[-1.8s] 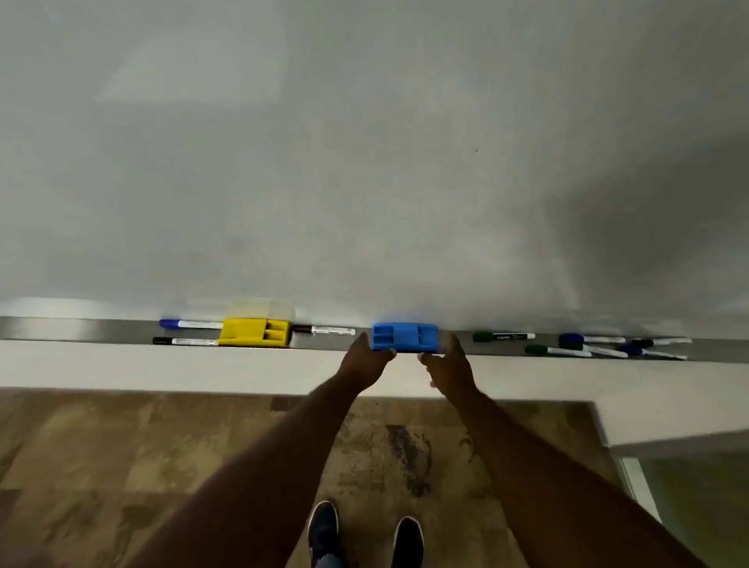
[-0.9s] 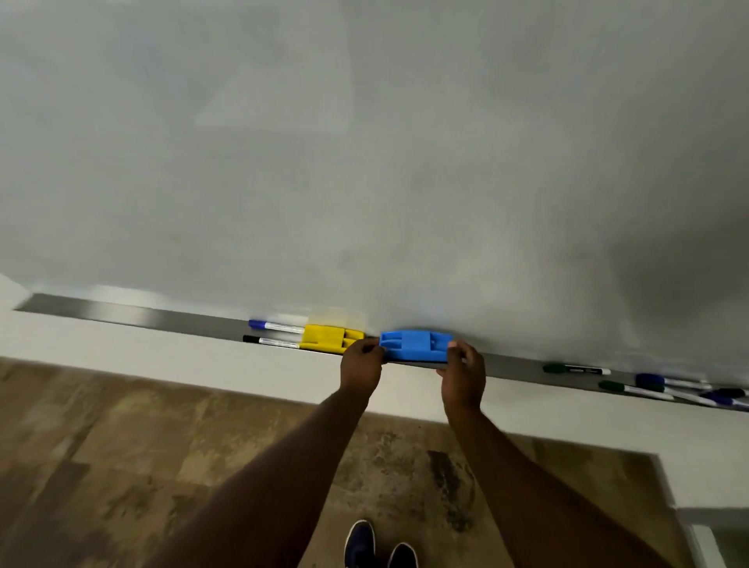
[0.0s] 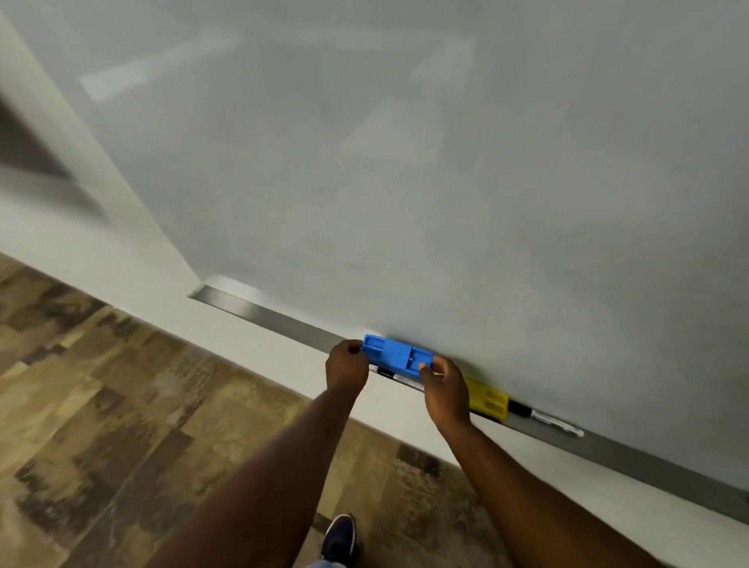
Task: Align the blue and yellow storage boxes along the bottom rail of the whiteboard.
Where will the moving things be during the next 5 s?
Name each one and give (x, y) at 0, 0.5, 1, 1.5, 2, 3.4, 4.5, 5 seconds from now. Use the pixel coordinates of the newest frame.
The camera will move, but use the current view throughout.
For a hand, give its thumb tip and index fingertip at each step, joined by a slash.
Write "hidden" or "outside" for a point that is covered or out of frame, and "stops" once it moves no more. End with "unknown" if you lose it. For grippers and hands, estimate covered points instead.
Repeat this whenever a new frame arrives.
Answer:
blue storage box: (399, 357) (334, 336) (337, 340) stops
black marker: (401, 379) (401, 379) (401, 379) (401, 379) (401, 379) (405, 374) (608, 440) (647, 472)
blue marker: (405, 360) (405, 360) (405, 360) (405, 360) (405, 360) (409, 365) hidden (647, 461)
left hand: (356, 360)/(367, 349) (294, 334)/(309, 326) (298, 337)/(310, 333) (330, 342)/(340, 330) (392, 371)/(407, 358) (390, 364)/(399, 365) (476, 389)/(473, 378) (521, 423)/(503, 416)
right hand: (423, 364)/(428, 361) (337, 340)/(337, 351) (331, 344)/(335, 353) (387, 357)/(393, 351) (455, 393)/(469, 378) (406, 385)/(409, 374) (654, 464)/(643, 450) (707, 491)/(697, 473)

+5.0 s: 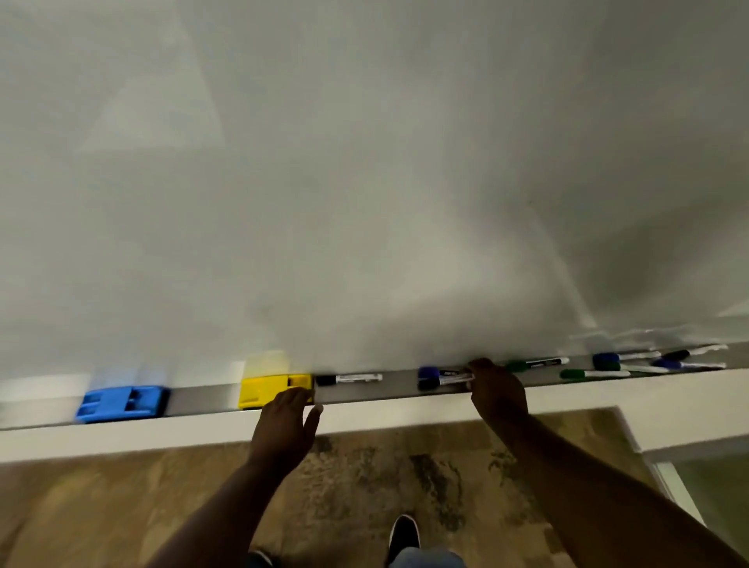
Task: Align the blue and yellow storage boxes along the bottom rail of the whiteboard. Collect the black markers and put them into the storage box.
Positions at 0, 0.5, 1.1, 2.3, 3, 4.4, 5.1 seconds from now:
yellow storage box: (276, 389) (276, 389) (280, 391) (202, 396) (199, 402) stops
black marker: (448, 382) (436, 389) (454, 386) (454, 386) (454, 386) (453, 389) (355, 376)
left hand: (318, 408)/(309, 405) (302, 413)/(291, 400) (251, 410)/(241, 405) (145, 415)/(134, 400) (161, 413)/(161, 398) (383, 411)/(382, 404) (363, 392)/(363, 397)
right hand: (476, 383)/(470, 371) (445, 390)/(440, 385) (304, 413)/(305, 392) (205, 409)/(207, 411) (225, 409)/(228, 413) (450, 397)/(444, 386) (374, 383)/(363, 373)

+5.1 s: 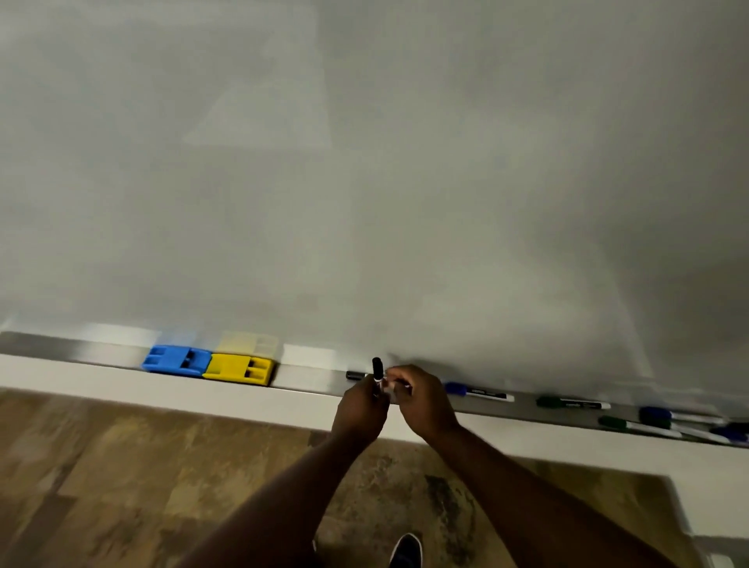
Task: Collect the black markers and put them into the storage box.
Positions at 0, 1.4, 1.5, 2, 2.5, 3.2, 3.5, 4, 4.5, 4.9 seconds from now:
black marker: (379, 376) (340, 361) (348, 359) (445, 374) (548, 381) (598, 387) (596, 385) (612, 390) (606, 392) (538, 372)
black marker: (359, 376) (325, 364) (341, 360) (436, 378) (536, 386) (582, 389) (581, 388) (597, 393) (591, 396) (528, 379)
black marker: (737, 429) (737, 429) (737, 429) (737, 429) (737, 429) (737, 429) (748, 419) (748, 418) (697, 403) (544, 372)
left hand: (383, 391)/(383, 396) (325, 378)/(329, 378) (340, 378)/(342, 379) (434, 396)/(437, 404) (552, 405)/(550, 410) (599, 405)/(594, 392) (599, 407)/(594, 396) (616, 410)/(612, 408) (605, 414)/(611, 414) (549, 395)/(551, 392)
right hand: (395, 384)/(386, 373) (336, 374)/(336, 366) (343, 374)/(344, 365) (452, 393)/(449, 381) (638, 424)/(629, 411) (746, 427)/(746, 422) (736, 426)/outside outside (705, 409)/(702, 395) (552, 375)/(556, 359)

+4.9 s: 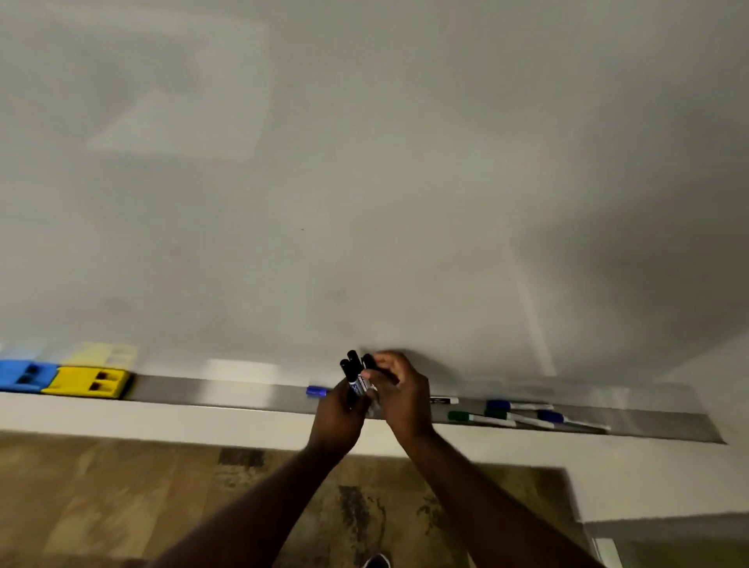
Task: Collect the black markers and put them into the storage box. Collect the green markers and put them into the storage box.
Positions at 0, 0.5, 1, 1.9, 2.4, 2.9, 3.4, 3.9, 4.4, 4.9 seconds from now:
black marker: (360, 371) (229, 376) (154, 391) (176, 393) (174, 394) (173, 395) (173, 395) (160, 394) stops
black marker: (353, 378) (224, 384) (147, 398) (171, 402) (170, 403) (169, 404) (169, 404) (157, 403) stops
black marker: (373, 371) (244, 376) (174, 384) (188, 386) (180, 385) (178, 385) (177, 385) (164, 385) stops
left hand: (370, 393)/(372, 389) (245, 397)/(249, 393) (154, 387)/(163, 390) (123, 401)/(127, 387) (121, 390)/(136, 382) (119, 394)/(136, 383) (118, 401)/(133, 384) (198, 392)/(213, 375) (318, 396)/(320, 383) (372, 404)/(371, 390)
right hand: (364, 372)/(369, 357) (238, 376)/(228, 369) (167, 397)/(170, 383) (186, 396)/(204, 386) (189, 394)/(189, 389) (187, 393)/(188, 387) (189, 393)/(191, 384) (242, 393)/(242, 382) (382, 410)/(380, 396) (453, 422)/(456, 410)

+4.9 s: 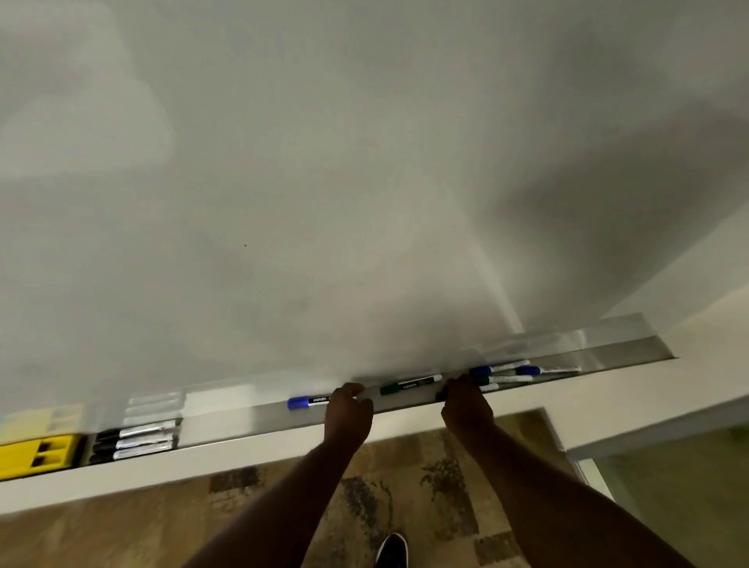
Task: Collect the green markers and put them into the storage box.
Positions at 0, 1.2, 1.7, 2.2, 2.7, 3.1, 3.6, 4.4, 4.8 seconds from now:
green marker: (467, 390) (378, 382) (377, 379) (396, 373) (408, 372) (405, 376) (396, 378) (332, 388) (271, 403)
green marker: (411, 383) (410, 385) (413, 404) (405, 375) (417, 373) (414, 377) (406, 377) (343, 388) (281, 402)
green marker: (503, 379) (503, 379) (503, 379) (503, 379) (503, 379) (500, 380) (496, 385) (352, 383) (292, 394)
left hand: (367, 402)/(363, 389) (387, 389)/(387, 390) (386, 387)/(385, 385) (404, 387)/(407, 390) (417, 378)/(419, 384) (417, 380)/(415, 381) (408, 382)/(407, 385) (344, 399)/(347, 404) (286, 413)/(289, 412)
right hand: (449, 402)/(450, 389) (429, 408)/(414, 376) (427, 401)/(420, 392) (412, 378)/(415, 374) (428, 377)/(423, 369) (489, 392)/(488, 376) (487, 391)/(486, 374) (345, 390)/(343, 375) (288, 394)/(278, 384)

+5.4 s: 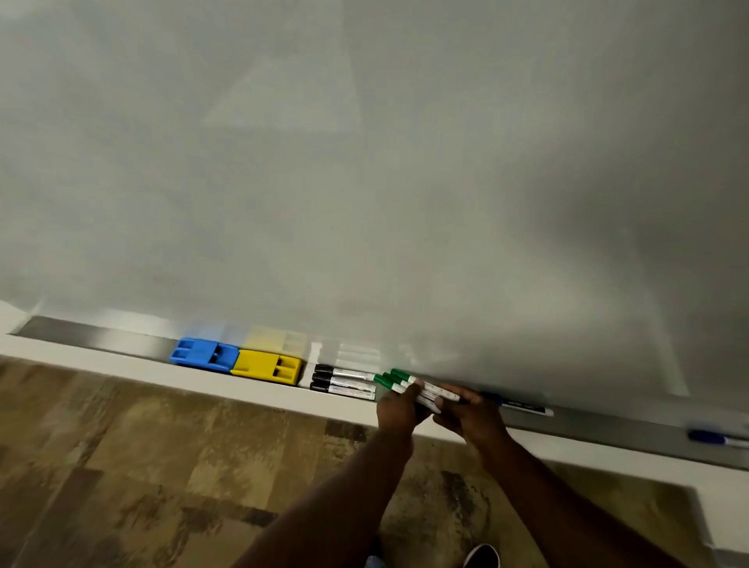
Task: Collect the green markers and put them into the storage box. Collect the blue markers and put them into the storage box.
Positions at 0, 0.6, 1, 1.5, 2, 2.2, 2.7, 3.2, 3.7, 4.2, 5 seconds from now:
green marker: (399, 390) (426, 400) (431, 404) (423, 403) (422, 403) (423, 404) (410, 400) stops
green marker: (412, 392) (429, 393) (431, 395) (423, 394) (423, 393) (424, 395) (414, 391) stops
blue marker: (517, 404) (517, 404) (517, 404) (517, 404) (517, 404) (517, 404) (513, 403) (519, 409) (538, 403) (610, 436) (713, 459)
left hand: (424, 388)/(422, 388) (407, 394)/(403, 398) (411, 391)/(408, 390) (400, 387)/(396, 388) (400, 390)/(397, 388) (401, 392)/(396, 387) (449, 424)/(461, 409) (471, 427)/(475, 414) (542, 412)/(549, 413) (629, 449)/(619, 453) (747, 466)/(729, 481)
right hand: (436, 403)/(437, 389) (449, 404)/(460, 397) (459, 405)/(452, 397) (453, 396)/(446, 394) (457, 395)/(448, 397) (465, 396)/(462, 392) (509, 427)/(515, 402) (524, 421)/(523, 409) (532, 421)/(538, 413) (684, 485)/(684, 472) outside

